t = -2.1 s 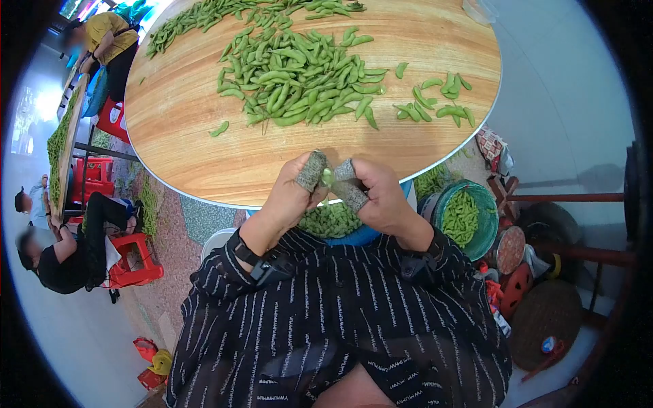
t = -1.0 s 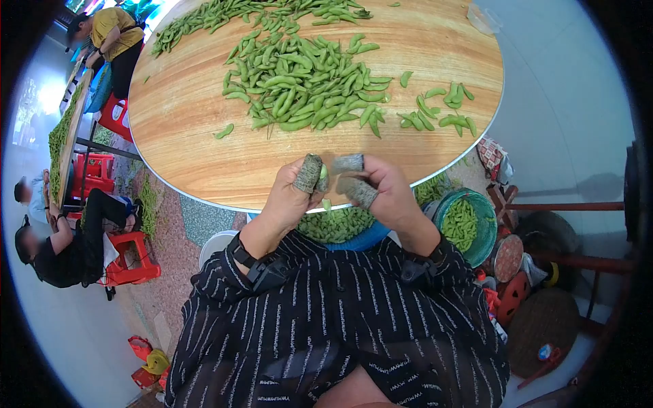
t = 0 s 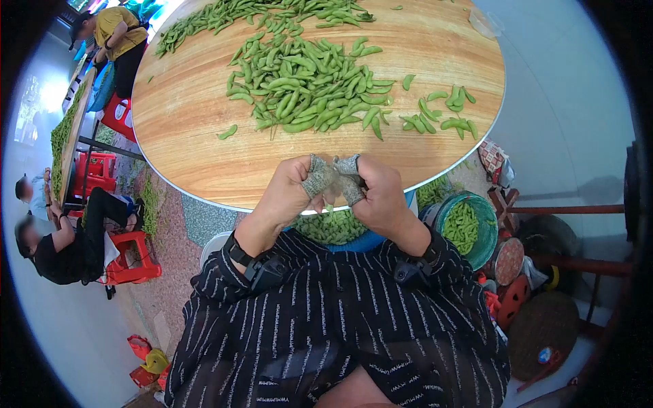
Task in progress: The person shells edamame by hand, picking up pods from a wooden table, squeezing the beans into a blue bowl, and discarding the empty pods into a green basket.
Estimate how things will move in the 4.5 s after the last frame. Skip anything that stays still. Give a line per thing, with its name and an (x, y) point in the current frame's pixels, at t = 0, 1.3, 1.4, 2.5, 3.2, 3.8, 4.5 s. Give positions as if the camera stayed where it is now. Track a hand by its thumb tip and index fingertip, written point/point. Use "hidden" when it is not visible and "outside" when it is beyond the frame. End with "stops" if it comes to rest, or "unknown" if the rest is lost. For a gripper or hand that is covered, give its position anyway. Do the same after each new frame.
green edamame pod: hidden hidden hidden (345, 166) (345, 167) (346, 159) (332, 174)
left hand: (335, 167)/(332, 179) (368, 115)/(374, 110) (369, 124)/(367, 118) (323, 193)/(333, 165) (334, 187)/(338, 169) (328, 159)/(333, 169) (329, 171)/(326, 175)
right hand: (354, 186)/(344, 168) (410, 153)/(408, 137) (409, 152)/(409, 135) (356, 176)/(351, 175) (354, 177)/(349, 171) (357, 168)/(353, 166) (339, 185)/(334, 179)

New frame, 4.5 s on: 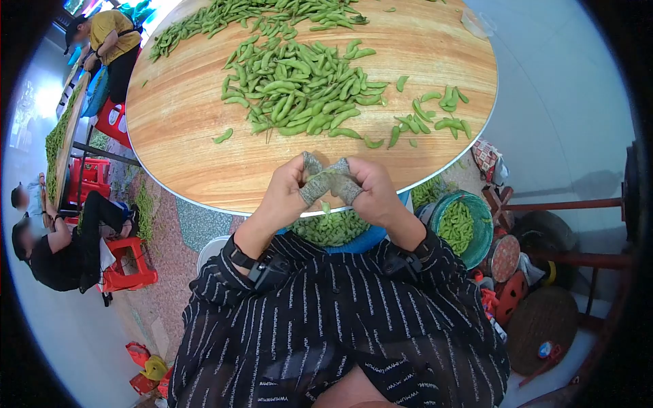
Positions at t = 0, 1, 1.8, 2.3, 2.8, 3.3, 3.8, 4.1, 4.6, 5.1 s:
green edamame pod: hidden hidden (381, 149) (354, 157) (354, 171) (352, 176) (351, 174) (348, 175) (342, 177) (329, 181)
left hand: (326, 173)/(323, 177) (359, 142)/(357, 129) (381, 155)/(373, 144) (346, 173)/(342, 162) (344, 190)/(339, 172) (338, 194)/(338, 179) (338, 173)/(338, 175) (327, 189)/(330, 187) (335, 184)/(333, 177) (323, 182)/(324, 170)
right hand: (336, 187)/(331, 181) (431, 155)/(429, 141) (393, 160)/(387, 144) (379, 168)/(373, 155) (361, 184)/(356, 180) (357, 184)/(353, 185) (353, 190)/(350, 183) (350, 198)/(349, 189) (351, 191)/(348, 183) (343, 195)/(339, 184)

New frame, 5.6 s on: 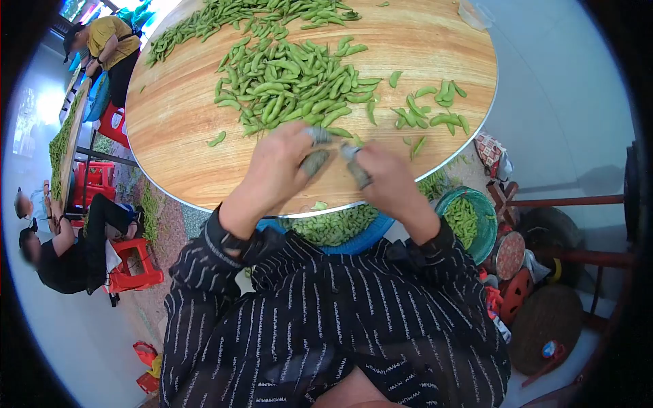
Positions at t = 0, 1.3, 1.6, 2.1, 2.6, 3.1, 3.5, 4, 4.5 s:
green edamame pod: (339, 132) (330, 142) (335, 128) (323, 120) (336, 123) (348, 126) (341, 121) (346, 124) (346, 126)
left hand: (324, 158)/(329, 143) (323, 145)/(327, 144) (323, 142)/(315, 135) (305, 112)/(319, 125) (323, 134)/(326, 127) (330, 134)/(332, 129) (325, 128)/(327, 127) (326, 139)/(318, 132) (331, 132)/(327, 141)
right hand: (361, 164)/(356, 151) (338, 147)/(333, 142) (349, 140)/(341, 133) (331, 129)/(325, 127) (342, 144)/(342, 137) (361, 135)/(354, 133) (346, 137)/(338, 128) (341, 135)/(335, 129) (336, 141)/(332, 127)

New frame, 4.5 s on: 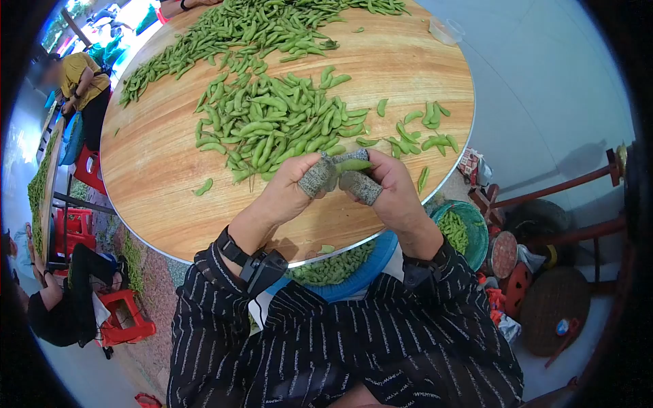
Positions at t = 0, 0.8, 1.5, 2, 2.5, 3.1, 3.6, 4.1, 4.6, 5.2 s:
green edamame pod: (353, 164) (346, 162) (344, 178) (342, 180) hidden hidden hidden hidden hidden hidden
green edamame pod: hidden hidden (336, 152) (336, 152) (336, 152) (336, 152) (334, 175) (332, 201) (334, 222) (330, 224)
left hand: (336, 172)/(332, 182) (328, 166)/(330, 165) (327, 164)/(329, 168) (341, 191)/(337, 183) (338, 189)/(339, 175) (337, 237)/(336, 234) (338, 151)/(337, 150) (326, 210)/(325, 191) (329, 245)/(324, 224) (331, 244)/(323, 231)
right hand: (344, 182)/(337, 167) (335, 175)/(332, 162) (345, 190)/(340, 179) (355, 192)/(347, 176) (356, 196)/(359, 186) (400, 165)/(400, 157) (372, 191)/(370, 169) (350, 209)/(348, 202) (353, 236)/(343, 233) (341, 235)/(335, 227)

